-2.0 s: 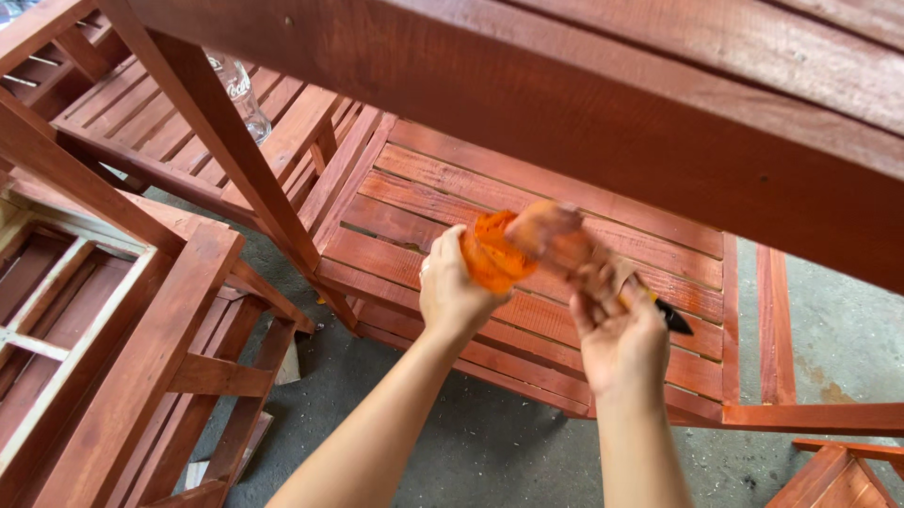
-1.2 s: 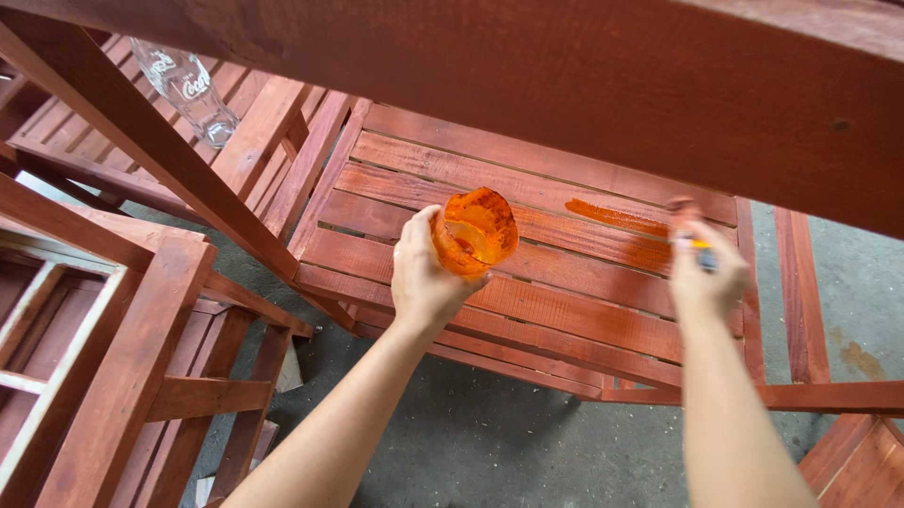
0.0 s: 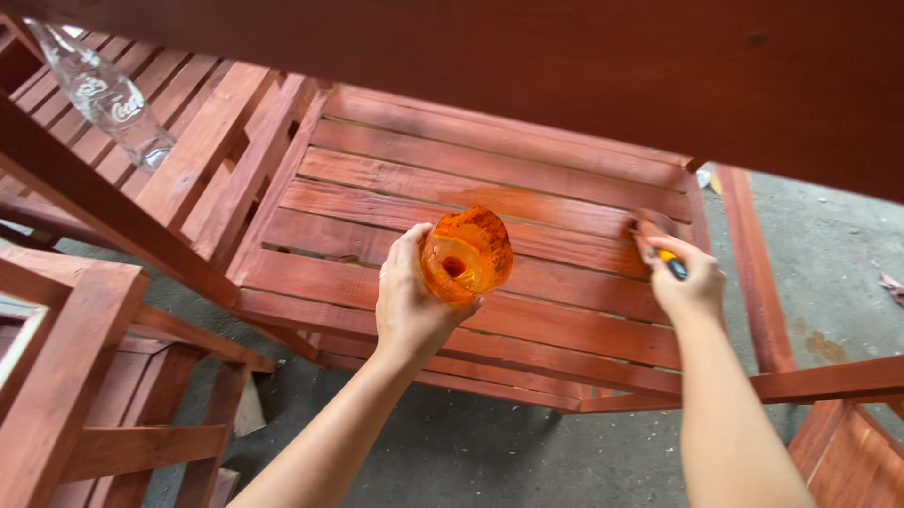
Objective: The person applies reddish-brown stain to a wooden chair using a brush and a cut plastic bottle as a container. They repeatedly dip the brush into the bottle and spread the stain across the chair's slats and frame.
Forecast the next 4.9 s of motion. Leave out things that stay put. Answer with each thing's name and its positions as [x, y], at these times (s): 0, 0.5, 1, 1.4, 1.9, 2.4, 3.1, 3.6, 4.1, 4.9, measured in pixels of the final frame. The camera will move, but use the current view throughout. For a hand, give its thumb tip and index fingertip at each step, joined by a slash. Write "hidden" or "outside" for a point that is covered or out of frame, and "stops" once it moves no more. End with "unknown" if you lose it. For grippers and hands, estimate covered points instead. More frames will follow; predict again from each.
orange-stained cut plastic bottle: [466, 255] [503, 255] [440, 257] [339, 245] [285, 249] [256, 272] [250, 283] [246, 288] [249, 280] [271, 284]
cloth-wrapped brush with yellow and black handle: [658, 247] [694, 253] [675, 248] [473, 212] [461, 192] [306, 165] [294, 166] [290, 165] [344, 123] [387, 170]
left hand: [477, 299]/[429, 224] [513, 301]/[463, 222] [452, 298]/[400, 223] [361, 289]/[285, 219] [310, 287]/[229, 224] [282, 309]/[198, 249] [270, 317]/[191, 259] [273, 322]/[190, 267] [270, 317]/[193, 261] [295, 318]/[216, 258]
right hand: [641, 243]/[638, 222] [675, 263]/[671, 238] [671, 251]/[668, 235] [452, 212]/[449, 198] [465, 202]/[445, 182] [303, 168]/[285, 155] [294, 170]/[271, 162] [292, 168]/[265, 162] [334, 117]/[336, 108] [382, 157]/[391, 158]

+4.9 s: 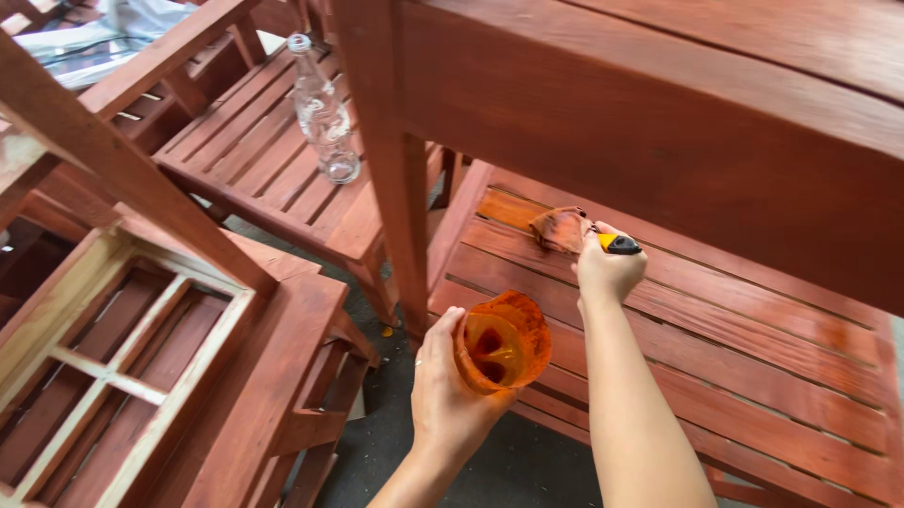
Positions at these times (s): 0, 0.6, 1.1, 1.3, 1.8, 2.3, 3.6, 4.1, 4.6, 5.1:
orange-stained cut plastic bottle: [501, 343] [672, 404] [722, 426] [727, 428] [710, 409] [672, 297] [630, 289] [655, 304] [561, 275] [516, 288]
cloth-wrapped brush with yellow and black handle: [585, 234] [886, 373] outside outside [782, 457] [826, 344] [829, 336] [882, 368] [625, 265] [722, 286]
left hand: [516, 378]/[459, 310] [682, 450]/[635, 365] [710, 454]/[697, 375] [712, 460]/[708, 380] [705, 436]/[687, 369] [674, 345]/[644, 271] [637, 323]/[612, 259] [662, 333]/[635, 271] [579, 313]/[537, 254] [537, 324]/[488, 265]
right hand: [585, 222]/[590, 224] outside outside outside/[902, 482] [773, 464]/[767, 432] [867, 354]/[853, 339] [818, 319]/[823, 323] [862, 346]/[864, 347] [614, 255]/[606, 244] [714, 288]/[715, 270]

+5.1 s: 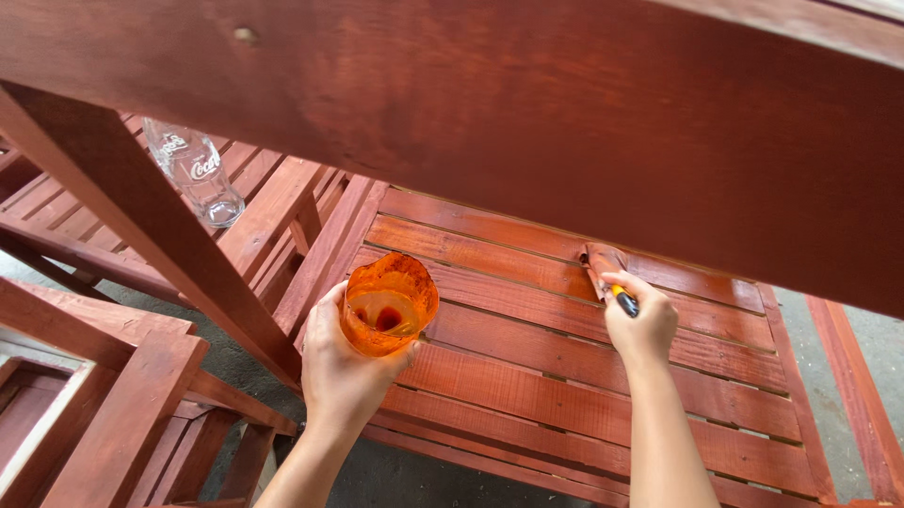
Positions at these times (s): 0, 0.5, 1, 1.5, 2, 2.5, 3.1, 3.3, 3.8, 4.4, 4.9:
orange-stained cut plastic bottle: [388, 305] [373, 304] [377, 303] [373, 309] [417, 322] [585, 390] [675, 422] [674, 425] [682, 427] [559, 341] [499, 276]
cloth-wrapped brush with yellow and black handle: [612, 282] [433, 231] [391, 219] [441, 237] [473, 252] [752, 349] outside outside [750, 475] [728, 366] [633, 260]
left hand: [416, 343]/[353, 282] [398, 340]/[327, 284] [400, 338]/[329, 281] [397, 346]/[327, 281] [436, 360]/[380, 296] [599, 441]/[549, 338] [672, 465]/[639, 363] [675, 465]/[644, 361] [671, 469]/[658, 371] [582, 394]/[525, 316] [514, 310]/[470, 247]
right hand: [605, 285]/[602, 267] [433, 236]/[418, 222] [395, 220]/[371, 205] [444, 244]/[425, 231] [488, 266]/[463, 251] [755, 354]/[747, 333] outside outside/[851, 490] [714, 484]/[708, 434] [779, 372]/[737, 372] [647, 242]/[641, 233]

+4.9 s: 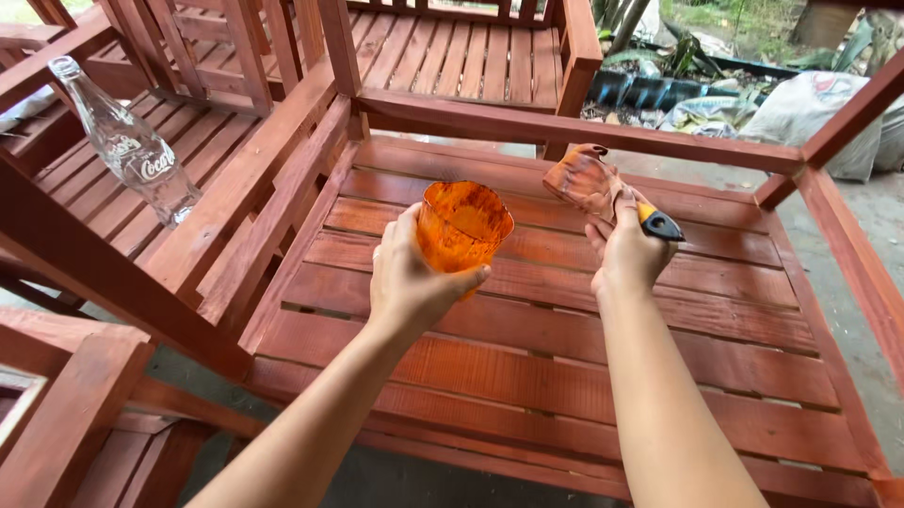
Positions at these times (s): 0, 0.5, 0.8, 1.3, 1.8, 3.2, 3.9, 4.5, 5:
orange-stained cut plastic bottle: [462, 230] [441, 200] [462, 189] [522, 198] [506, 202] [339, 220] [361, 213] [514, 274] [815, 501]
cloth-wrapped brush with yellow and black handle: [616, 199] [669, 205] [576, 195] [618, 189] [678, 225] [358, 146] [417, 141] [817, 277] outside
left hand: [482, 267]/[426, 201] [462, 235]/[409, 176] [481, 227]/[430, 167] [535, 238]/[489, 173] [527, 239]/[478, 181] [369, 252]/[284, 206] [390, 247]/[310, 199] [530, 323]/[461, 242] outside/[689, 376]
right hand: [628, 174]/[622, 168] [648, 190]/[653, 176] [571, 198]/[568, 174] [615, 191]/[621, 169] [679, 230]/[685, 212] [342, 140]/[333, 114] [398, 139]/[401, 121] [815, 225]/[820, 232] outside

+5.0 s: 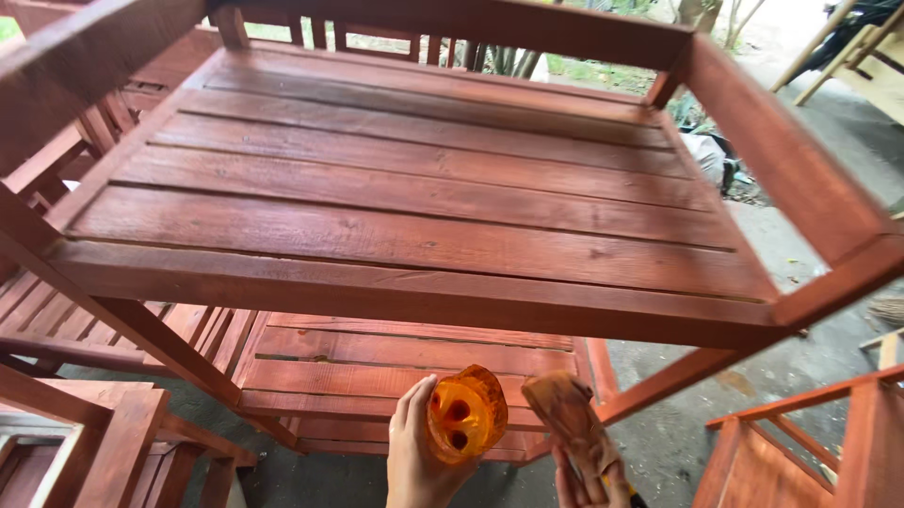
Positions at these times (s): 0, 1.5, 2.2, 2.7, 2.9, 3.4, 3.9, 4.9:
orange-stained cut plastic bottle: [466, 413] outside outside [876, 219] [832, 161] [715, 75] [587, 38] [419, 36]
cloth-wrapped brush with yellow and black handle: [586, 444] outside outside outside outside [769, 50] [605, 20] outside
left hand: [477, 450]/[429, 378] outside outside/[896, 336] outside/[843, 197] [854, 188]/[804, 144] [732, 92]/[692, 67] [600, 51]/[566, 33] [430, 41]/[413, 39]
right hand: [607, 439]/[588, 423] outside outside outside outside [793, 42]/[770, 33] [625, 12]/[605, 17] outside

